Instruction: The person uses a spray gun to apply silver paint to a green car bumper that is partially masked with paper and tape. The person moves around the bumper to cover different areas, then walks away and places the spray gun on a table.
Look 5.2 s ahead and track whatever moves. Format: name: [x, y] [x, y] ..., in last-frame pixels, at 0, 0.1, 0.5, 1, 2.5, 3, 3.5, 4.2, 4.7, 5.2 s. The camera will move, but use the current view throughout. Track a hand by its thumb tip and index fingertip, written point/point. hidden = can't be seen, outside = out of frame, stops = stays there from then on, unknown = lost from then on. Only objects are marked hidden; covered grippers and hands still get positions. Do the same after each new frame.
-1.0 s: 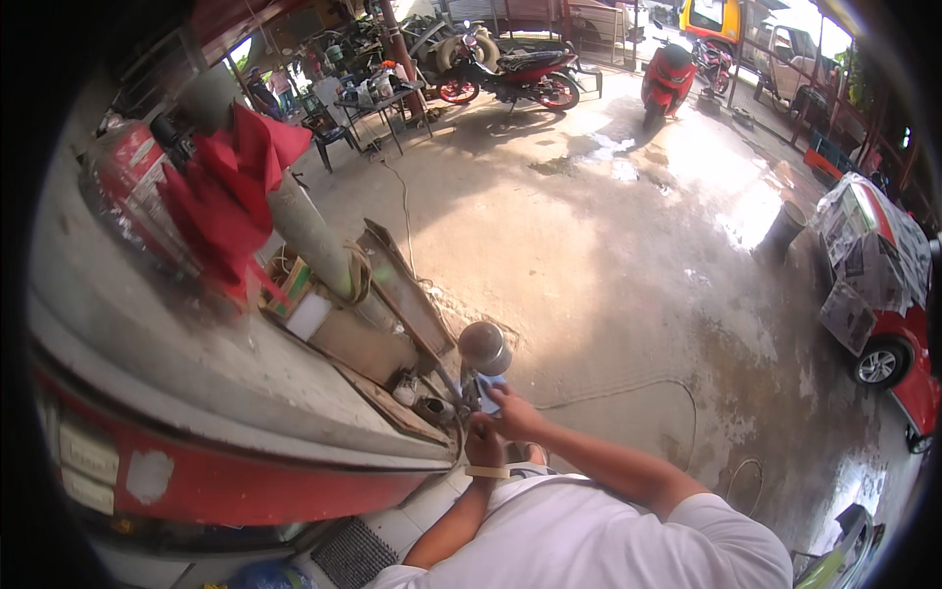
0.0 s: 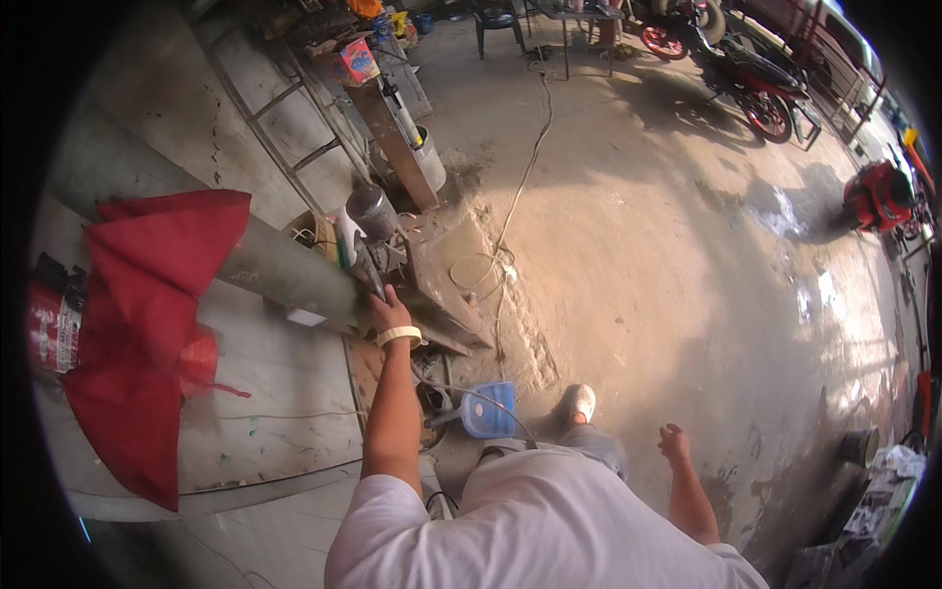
spray gun with metal paint cup: [371, 234] [376, 238] [384, 253] [388, 281] hidden hidden hidden hidden hidden hidden
left hand: [389, 285]/[380, 292] [397, 288]/[385, 295] [405, 299]/[394, 308] [424, 317]/[408, 317] [482, 115]/[477, 118] [493, 81]/[490, 85] [459, 75]/[459, 79] [439, 40]/[439, 43] [431, 37]/[430, 39] [418, 17]/[417, 18]
right hand: [658, 432]/[663, 429] [684, 399]/[688, 395] [664, 385]/[665, 383] [668, 276]/[667, 276] [613, 125]/[618, 129] [580, 87]/[588, 93] [520, 42]/[523, 45] [497, 36]/[501, 38] outside [473, 1]/[480, 3]

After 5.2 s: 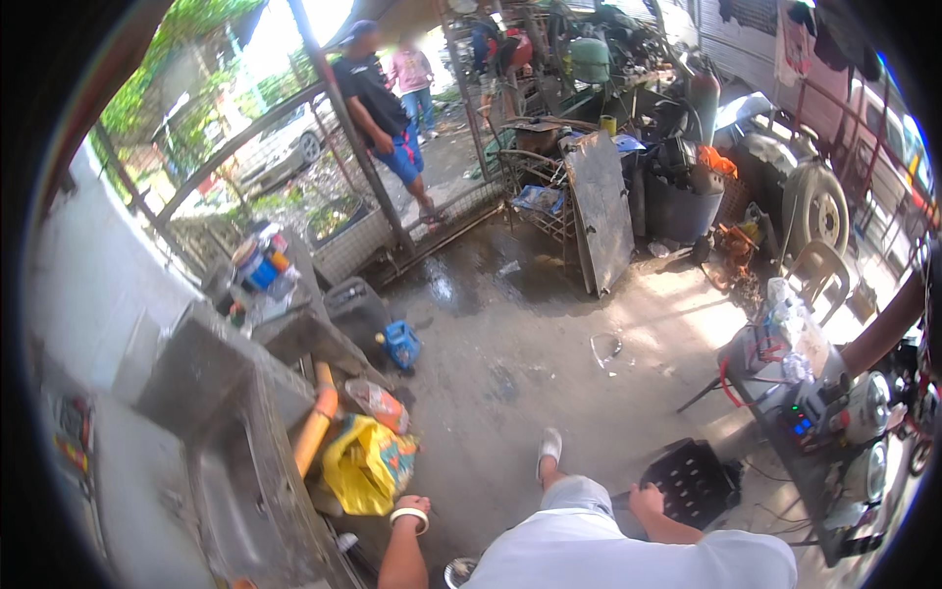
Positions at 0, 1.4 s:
left hand: [426, 500]/[427, 506] [382, 275]/[380, 278]
right hand: [634, 488]/[650, 486] [501, 330]/[508, 333]

